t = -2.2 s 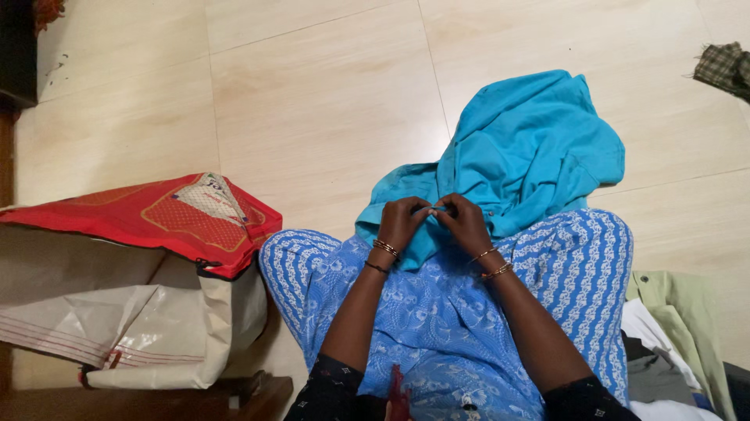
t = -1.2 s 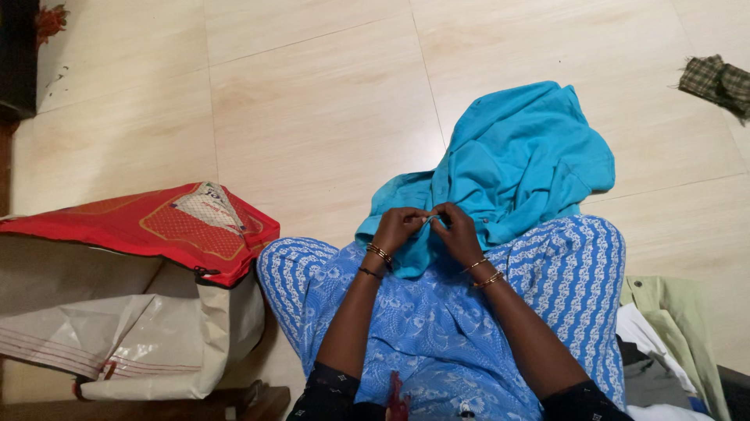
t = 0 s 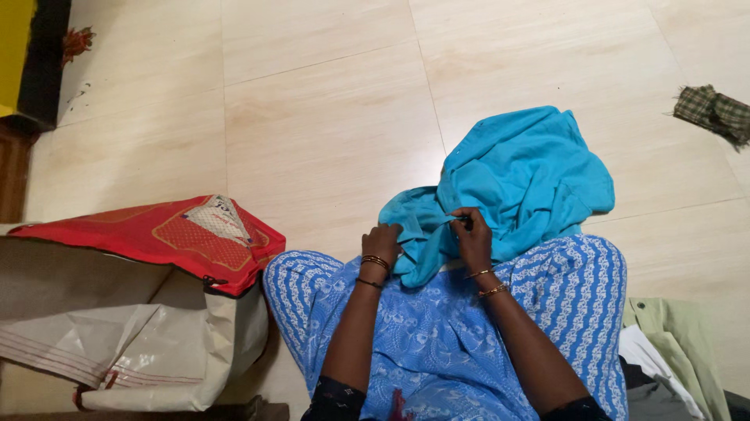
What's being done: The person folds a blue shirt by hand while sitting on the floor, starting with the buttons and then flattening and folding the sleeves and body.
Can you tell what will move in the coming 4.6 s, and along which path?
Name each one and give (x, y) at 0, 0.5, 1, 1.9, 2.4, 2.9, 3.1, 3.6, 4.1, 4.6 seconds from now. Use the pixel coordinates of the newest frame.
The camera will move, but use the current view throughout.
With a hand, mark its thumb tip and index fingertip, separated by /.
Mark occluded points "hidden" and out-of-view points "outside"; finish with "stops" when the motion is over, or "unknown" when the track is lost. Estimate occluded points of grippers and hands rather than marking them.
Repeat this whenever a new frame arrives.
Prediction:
turquoise button-up shirt: (507, 189) (506, 188) (505, 187) (502, 179) (502, 182) (502, 185) (498, 187) (503, 174) (492, 175) (474, 188)
left hand: (402, 253)/(398, 231) (395, 212)/(392, 209) (398, 217)/(409, 214) (385, 226)/(400, 199) (392, 224)/(403, 202) (408, 216)/(386, 199) (388, 221)/(378, 183) (379, 200)/(360, 157) (360, 210)/(346, 189) (389, 217)/(383, 209)
right hand: (452, 221)/(454, 215) (455, 218)/(461, 207) (412, 238)/(426, 222) (422, 233)/(426, 229) (454, 235)/(451, 225) (425, 252)/(423, 235) (399, 265)/(397, 246) (495, 215)/(528, 203) (449, 242)/(454, 221) (419, 275)/(419, 274)

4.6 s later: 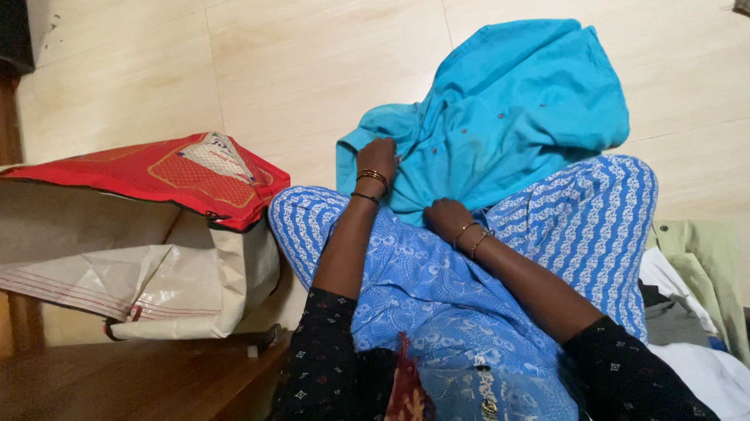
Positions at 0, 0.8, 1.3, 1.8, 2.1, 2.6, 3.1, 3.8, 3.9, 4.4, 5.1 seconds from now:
turquoise button-up shirt: (492, 119) (489, 126) (488, 131) (486, 135) (486, 136) stops
left hand: (399, 158)/(392, 150) (424, 137)/(417, 132) (434, 144)/(429, 140) (440, 150)/(433, 145) (441, 150)/(434, 143) (443, 153)/(437, 145) (442, 157)/(433, 146) (440, 164)/(434, 154) (440, 166)/(434, 153) (440, 159)/(434, 150) (435, 158)/(436, 152)
right hand: (433, 218)/(433, 217) (428, 164)/(433, 157) (439, 156)/(443, 146) (443, 155)/(446, 148) (443, 155)/(447, 149) (444, 153)/(452, 150) (444, 154)/(449, 151) (445, 160)/(448, 144) (443, 165)/(441, 140) (440, 159)/(448, 153) (439, 161)/(444, 158)

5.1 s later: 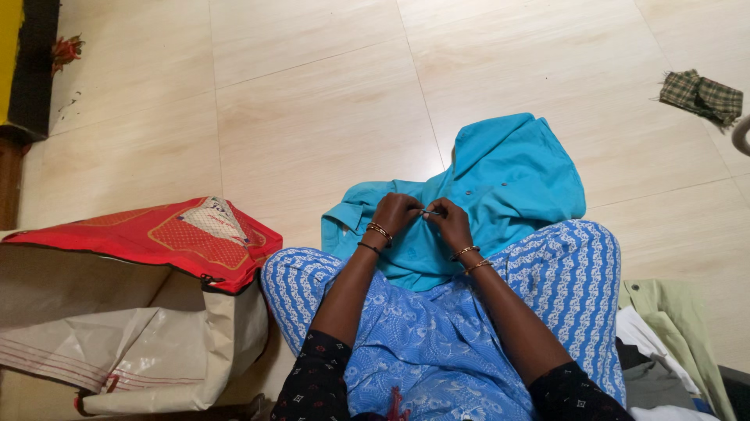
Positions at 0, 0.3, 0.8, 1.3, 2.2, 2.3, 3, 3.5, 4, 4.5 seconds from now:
turquoise button-up shirt: (466, 199) (466, 199) (465, 200) (466, 200) (465, 198) (466, 198) (461, 204) (445, 199) stops
left hand: (421, 212)/(422, 207) (420, 209)/(418, 208) (424, 212)/(420, 208) (420, 213)/(425, 204) (420, 207)/(414, 204) (422, 214)/(417, 208) (385, 225)/(388, 221) (375, 206)/(375, 188) (410, 201)/(404, 192) (416, 196)/(412, 189)
right hand: (425, 215)/(430, 213) (423, 217)/(428, 213) (426, 213)/(429, 210) (427, 211)/(432, 207) (425, 216)/(428, 202) (432, 213)/(437, 193) (469, 221)/(479, 199) (486, 214)/(493, 205) (467, 206)/(467, 196) (443, 216)/(447, 217)

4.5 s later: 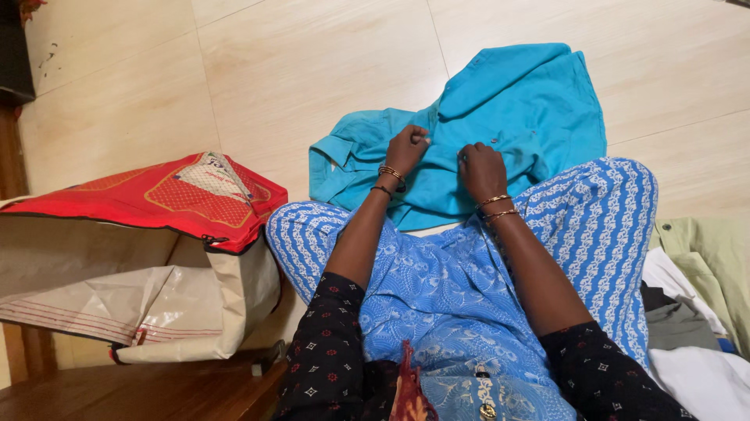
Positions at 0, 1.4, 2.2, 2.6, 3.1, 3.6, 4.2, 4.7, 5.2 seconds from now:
left hand: (429, 140)/(425, 133) (453, 147)/(443, 145) (455, 152)/(452, 150) (460, 155)/(453, 150) (460, 161)/(454, 149) (452, 155)/(454, 149) (450, 142)/(453, 142) (454, 148)/(447, 142) (401, 141)/(407, 131)
right hand: (460, 161)/(463, 161) (463, 165)/(466, 161) (467, 151)/(472, 146) (464, 153)/(469, 148) (463, 158)/(467, 141) (459, 161)/(465, 153) (462, 150)/(468, 144) (465, 150)/(468, 140) (493, 158)/(505, 134)

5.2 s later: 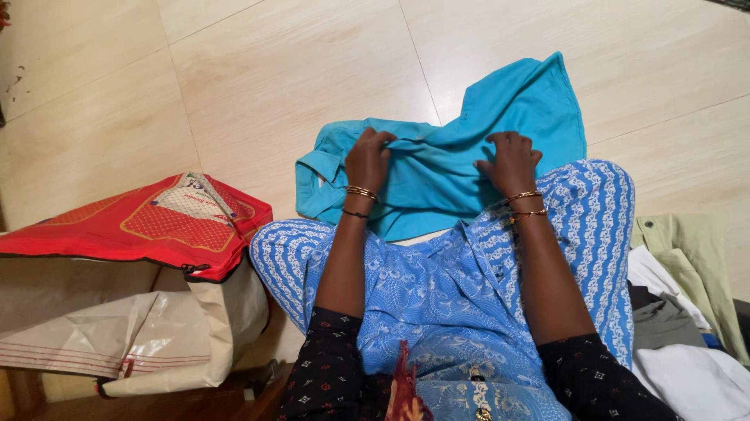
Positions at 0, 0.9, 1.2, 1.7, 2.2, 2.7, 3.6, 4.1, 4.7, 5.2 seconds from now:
left hand: (386, 151)/(392, 142) (426, 147)/(417, 147) (438, 149)/(435, 141) (448, 150)/(443, 143) (452, 156)/(448, 149) (455, 157)/(446, 150) (449, 154)/(444, 152) (452, 157)/(449, 153) (454, 159)/(454, 148) (429, 164)/(436, 155)
right hand: (480, 163)/(491, 138) (442, 167)/(444, 161) (447, 158)/(454, 152) (458, 160)/(460, 153) (462, 153)/(465, 145) (460, 153)/(465, 149) (458, 156)/(465, 147) (459, 150)/(466, 148) (461, 153)/(468, 146) (475, 154)/(476, 142)

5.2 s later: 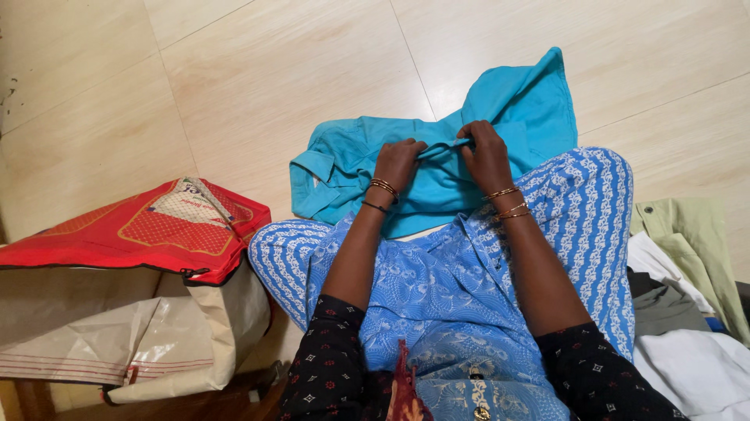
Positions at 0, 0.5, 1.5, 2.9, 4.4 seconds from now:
turquoise button-up shirt: (443, 150) (430, 165) (425, 155) stops
left hand: (421, 158)/(427, 148) (378, 184)/(379, 170) (425, 136)/(420, 132) (436, 132)/(427, 129) (448, 144)/(442, 135)
right hand: (466, 146)/(466, 134) (517, 137)/(522, 127) (457, 139)/(455, 133) (472, 144)/(470, 142) (456, 142)/(459, 136)

